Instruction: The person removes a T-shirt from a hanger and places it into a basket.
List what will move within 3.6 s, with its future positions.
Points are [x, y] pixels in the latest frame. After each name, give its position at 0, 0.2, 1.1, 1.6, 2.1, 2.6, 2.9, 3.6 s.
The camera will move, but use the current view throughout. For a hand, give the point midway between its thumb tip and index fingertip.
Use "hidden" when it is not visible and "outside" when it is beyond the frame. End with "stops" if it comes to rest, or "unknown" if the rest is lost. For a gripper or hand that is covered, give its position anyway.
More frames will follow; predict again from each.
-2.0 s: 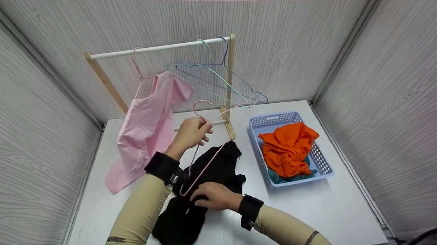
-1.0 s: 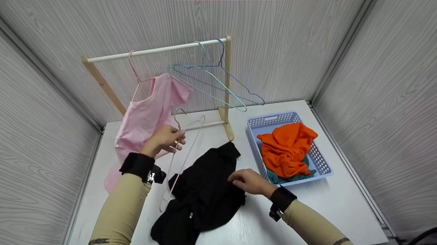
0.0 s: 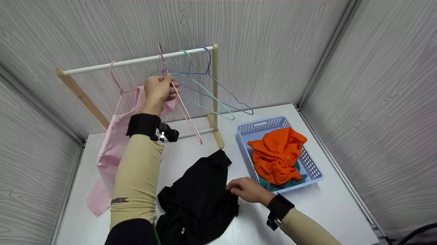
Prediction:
black T-shirt: [198, 199] [198, 199] [203, 200] [214, 196] [216, 198] [229, 187] [237, 168] hidden
pink wire hanger: [178, 95] [179, 98] [189, 96] stops
left hand: [170, 76] [174, 78] [179, 155] [179, 167] [179, 170] [176, 169] [175, 167] unknown
right hand: [226, 186] [226, 188] [223, 188] [209, 191] [217, 190] [226, 173] [235, 150] unknown

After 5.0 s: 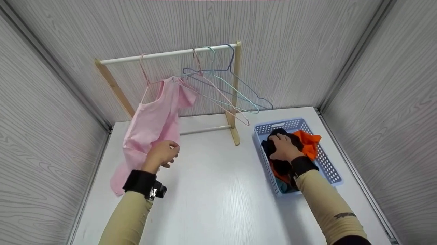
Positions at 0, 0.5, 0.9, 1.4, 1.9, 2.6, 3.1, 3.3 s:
pink T-shirt: [154, 127] [155, 128] [157, 127] [156, 125] [141, 128] [148, 150] [207, 158] hidden
pink wire hanger: [150, 91] [151, 91] [152, 91] [146, 88] [122, 87] [156, 127] [205, 128] hidden
left hand: [176, 144] [137, 109] [140, 111] [133, 109] [108, 114] [118, 134] [169, 131] unknown
right hand: [268, 144] [254, 148] [248, 156] [246, 155] [244, 157] [240, 155] [243, 134] unknown

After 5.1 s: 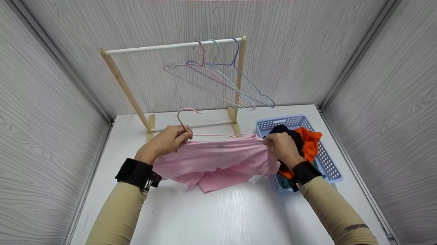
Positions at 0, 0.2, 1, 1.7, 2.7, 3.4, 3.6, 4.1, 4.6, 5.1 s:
pink T-shirt: [217, 161] [217, 161] [208, 174] [199, 187] [210, 180] [210, 180] [210, 180] [210, 180] [206, 179] [211, 183]
pink wire hanger: [195, 140] [195, 139] [210, 142] [211, 136] [177, 132] [180, 83] [184, 85] stops
left hand: [187, 133] [188, 133] [203, 131] [206, 126] [173, 115] [177, 67] [180, 70] [179, 84] [183, 126] [185, 145]
right hand: [262, 139] [259, 141] [220, 156] [201, 178] [251, 168] [253, 168] [254, 170] [245, 171] [220, 173] [229, 184]

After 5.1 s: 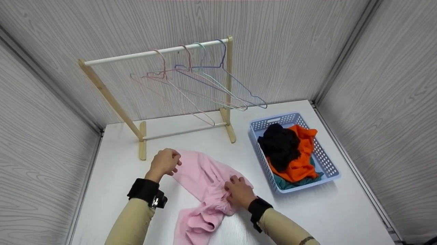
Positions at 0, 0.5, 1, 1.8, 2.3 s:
pink T-shirt: [208, 189] [224, 185] [221, 188] [232, 158] hidden
left hand: [178, 153] [181, 160] [179, 167] [176, 168] unknown
right hand: [226, 189] [226, 185] [229, 190] [240, 145] unknown

